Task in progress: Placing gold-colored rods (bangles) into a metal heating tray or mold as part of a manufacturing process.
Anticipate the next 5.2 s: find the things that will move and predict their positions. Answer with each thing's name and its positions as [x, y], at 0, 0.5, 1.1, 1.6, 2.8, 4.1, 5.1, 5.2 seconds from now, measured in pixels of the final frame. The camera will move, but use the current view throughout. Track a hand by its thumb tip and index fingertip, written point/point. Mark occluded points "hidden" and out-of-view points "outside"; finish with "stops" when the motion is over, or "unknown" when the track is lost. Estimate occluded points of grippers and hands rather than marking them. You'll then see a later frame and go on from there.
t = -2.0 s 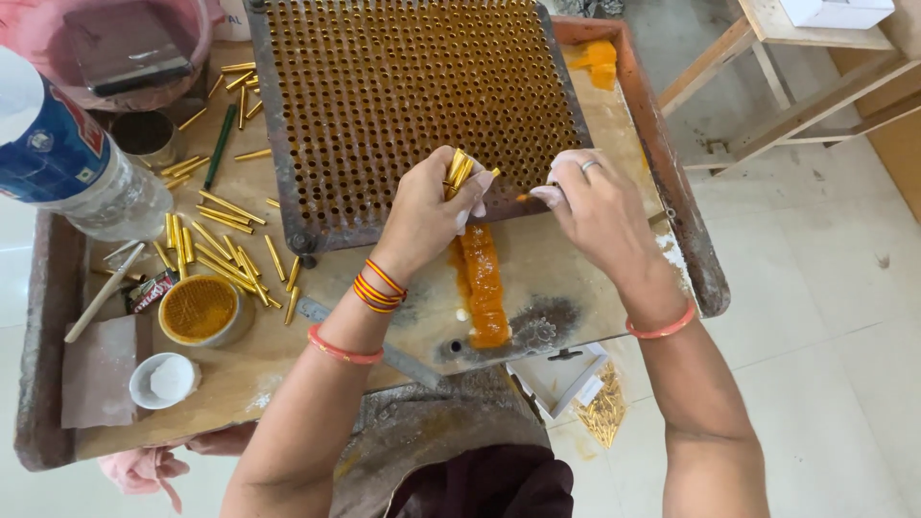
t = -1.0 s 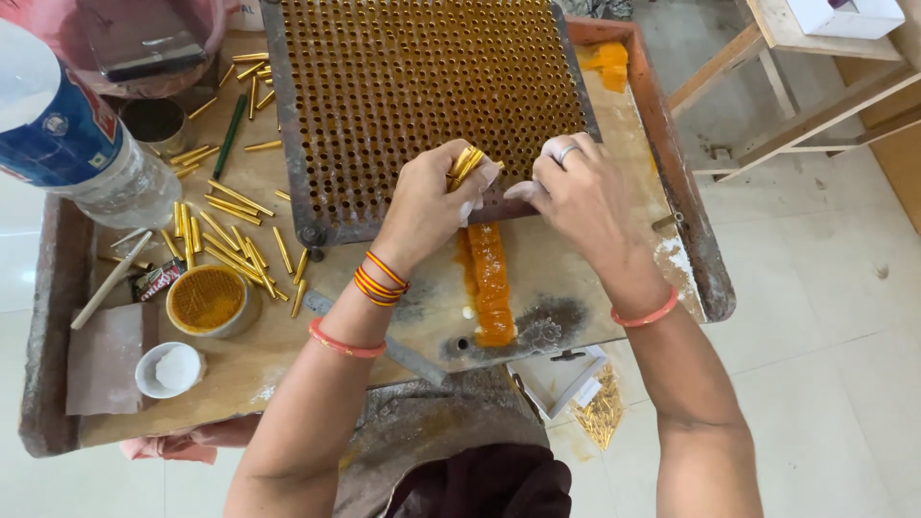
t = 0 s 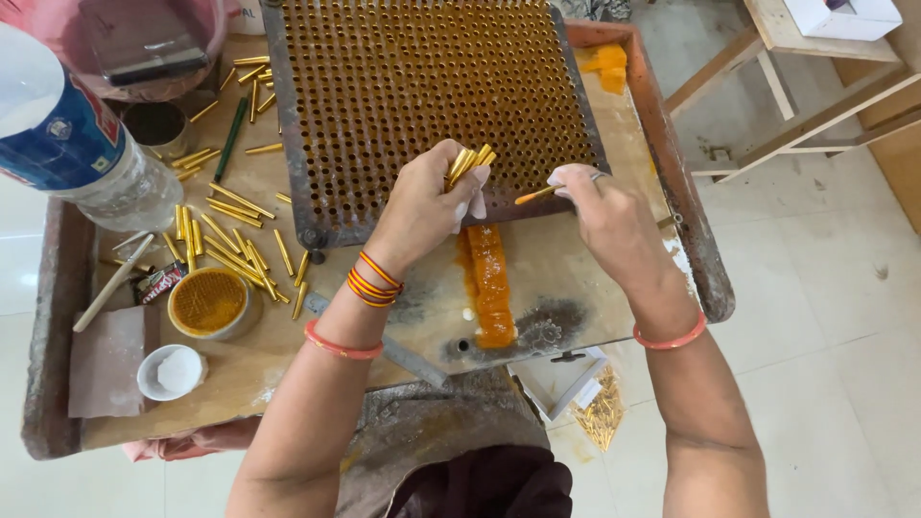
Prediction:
bunch of gold rods: [466, 164] [472, 169] [452, 158] [465, 182] [457, 175] [449, 156] [445, 151] [453, 155]
left hand: [485, 166]/[474, 181] [489, 171]/[477, 180] [468, 161]/[461, 164] [482, 182]/[469, 186] [482, 178]/[473, 184] [463, 155]/[455, 158] [458, 151]/[453, 154] [463, 155]/[461, 158]
right hand: [578, 188]/[561, 173] [527, 197]/[550, 183] [558, 180]/[546, 165] [510, 193]/[514, 169] [547, 185]/[542, 175] [554, 196]/[540, 176] [521, 187]/[517, 173] [508, 188]/[514, 172]

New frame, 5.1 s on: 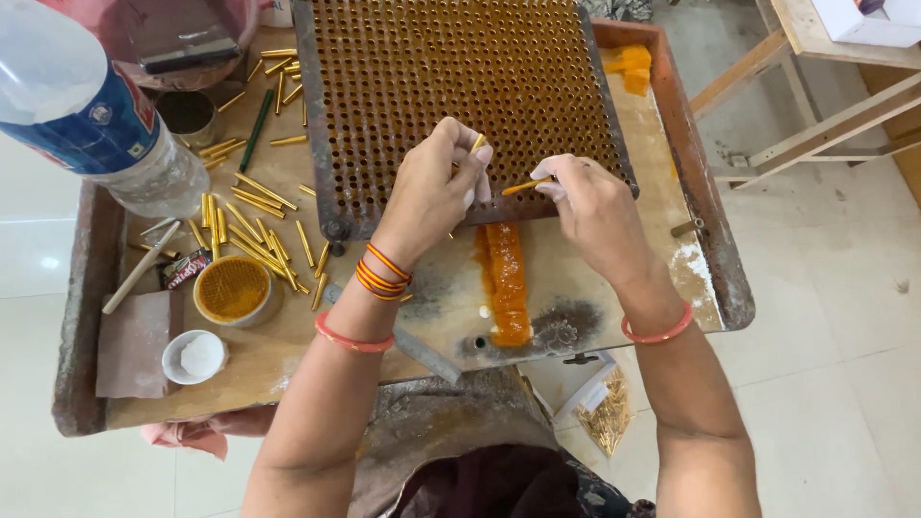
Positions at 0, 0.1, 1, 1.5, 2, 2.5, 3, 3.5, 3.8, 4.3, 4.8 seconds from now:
bunch of gold rods: [473, 148] [482, 152] [444, 216] [469, 211] [467, 186] [490, 169] [511, 179] [468, 150] [479, 156] [470, 138] [500, 163]
left hand: [487, 149]/[481, 151] [492, 153]/[489, 157] [480, 134]/[488, 135] [457, 128]/[476, 129] [441, 130]/[467, 119] [492, 158]/[499, 132] [503, 190]/[507, 97] [473, 157]/[480, 137] [484, 161]/[481, 151] [472, 147]/[483, 138] [493, 164]/[492, 150]
right hand: [548, 187]/[545, 172] [535, 188]/[542, 172] [553, 195]/[548, 179] [486, 213]/[498, 192] [483, 197]/[496, 162] [511, 181]/[526, 148] [535, 184]/[526, 167] [550, 191]/[544, 174] [515, 192]/[534, 184] [551, 197]/[543, 178] [510, 209]/[525, 187]

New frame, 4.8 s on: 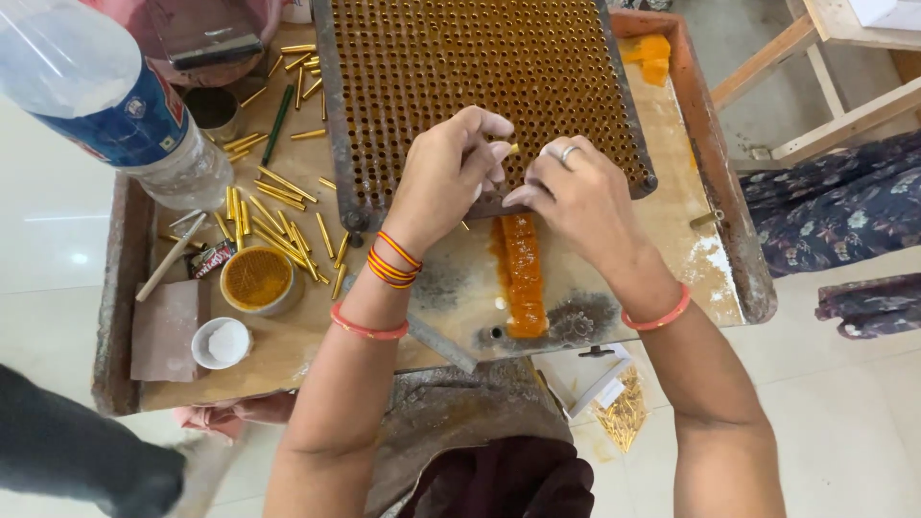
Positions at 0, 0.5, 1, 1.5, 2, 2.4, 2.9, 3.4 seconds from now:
gold rod: [629, 216] [629, 216] [629, 216] [629, 216] [626, 205] [663, 201] [521, 197] [507, 190]
left hand: [503, 150]/[501, 135] [487, 122]/[480, 96] [494, 130]/[488, 101] [508, 157]/[506, 136] [509, 217]/[517, 156] [427, 248]/[425, 184] [453, 217]/[482, 159] [404, 240]/[427, 181]
right hand: [520, 196]/[535, 173] [554, 186]/[543, 167] [509, 185]/[520, 173] [642, 224]/[646, 215] [620, 211]/[624, 203] [662, 213]/[664, 202] [551, 190]/[542, 172] [528, 187]/[528, 172]

